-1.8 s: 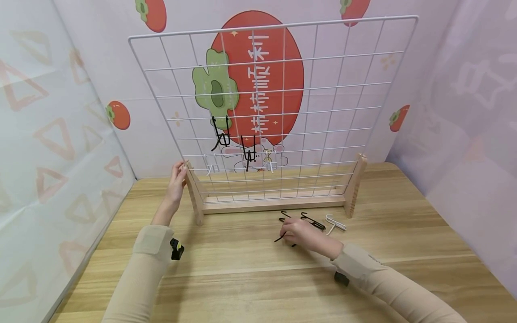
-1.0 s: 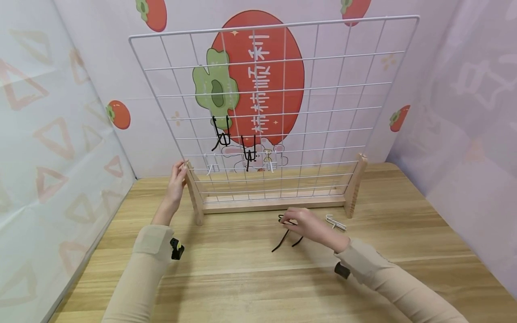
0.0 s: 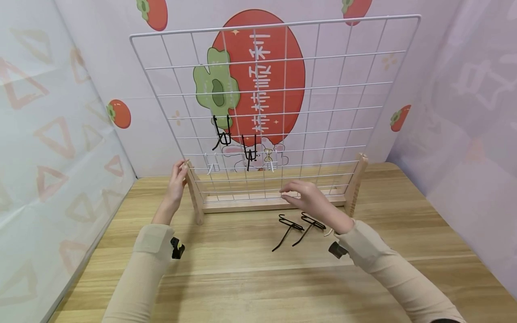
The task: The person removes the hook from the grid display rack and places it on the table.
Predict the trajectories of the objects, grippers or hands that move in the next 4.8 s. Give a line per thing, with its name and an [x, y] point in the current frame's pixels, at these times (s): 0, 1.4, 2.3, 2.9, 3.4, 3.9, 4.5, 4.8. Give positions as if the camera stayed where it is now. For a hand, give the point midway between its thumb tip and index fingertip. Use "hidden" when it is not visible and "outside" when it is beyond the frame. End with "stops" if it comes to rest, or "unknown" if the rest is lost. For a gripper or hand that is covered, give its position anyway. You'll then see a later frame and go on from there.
right hand: [282, 196] [273, 175] [269, 173] [269, 171] [269, 168] [270, 167] [275, 175] [277, 179]

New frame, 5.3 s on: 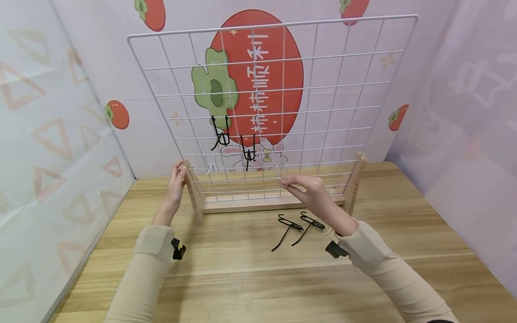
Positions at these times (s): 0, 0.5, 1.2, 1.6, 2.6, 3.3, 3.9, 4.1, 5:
white wire hook: [283, 175] [291, 184] [307, 198] [317, 205] [341, 210] [351, 217] [352, 221] stops
right hand: [283, 188] [293, 197] [307, 209] [316, 216] [343, 221] [353, 227] [354, 231] stops

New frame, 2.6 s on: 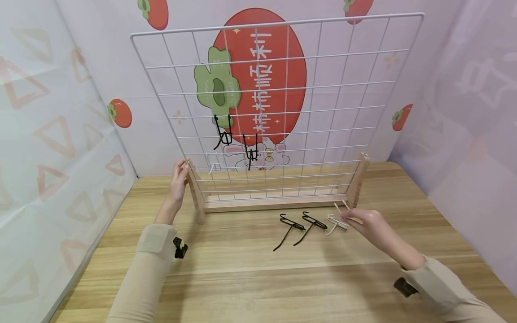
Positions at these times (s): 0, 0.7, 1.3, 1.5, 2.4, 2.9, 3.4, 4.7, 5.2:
white wire hook: [343, 211] [354, 218] [355, 222] [355, 222] [356, 222] [357, 221] [357, 221] [360, 227] [360, 227]
right hand: [346, 222] [355, 227] [357, 232] [357, 232] [358, 234] [357, 236] [356, 236] [348, 218] [331, 203]

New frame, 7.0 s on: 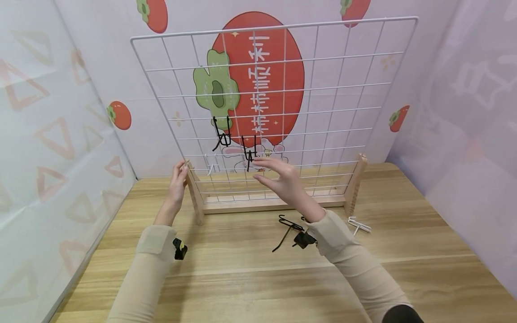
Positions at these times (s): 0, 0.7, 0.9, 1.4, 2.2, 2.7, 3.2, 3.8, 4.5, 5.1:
black wire hook: [250, 154] [250, 154] [250, 154] [250, 152] [253, 147] [253, 153] [256, 166] [259, 185] [260, 204] [261, 213]
right hand: [253, 171] [246, 171] [246, 170] [247, 166] [252, 162] [253, 170] [258, 183] [259, 202] [258, 216] [258, 227]

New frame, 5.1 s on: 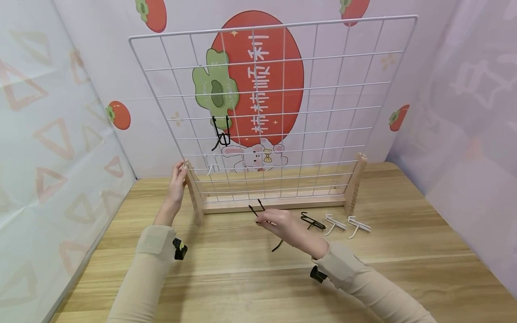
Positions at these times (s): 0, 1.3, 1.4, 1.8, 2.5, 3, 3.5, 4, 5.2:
black wire hook: [260, 213] [263, 222] [263, 223] [260, 226] [260, 230] [260, 232] [261, 233] [261, 239] [261, 239]
right hand: [257, 226] [257, 233] [257, 233] [255, 237] [254, 245] [254, 249] [253, 251] [252, 242] [244, 207]

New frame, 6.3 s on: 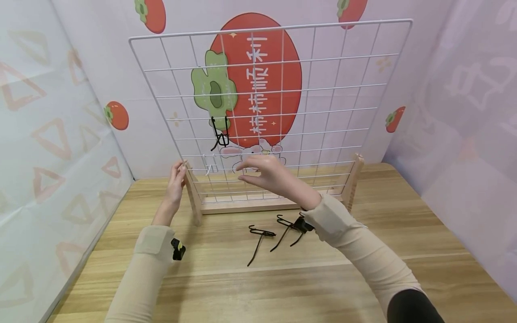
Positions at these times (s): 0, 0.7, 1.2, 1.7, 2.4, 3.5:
right hand: [237, 176] [228, 160] [217, 153] [211, 151] [212, 149] [211, 147]

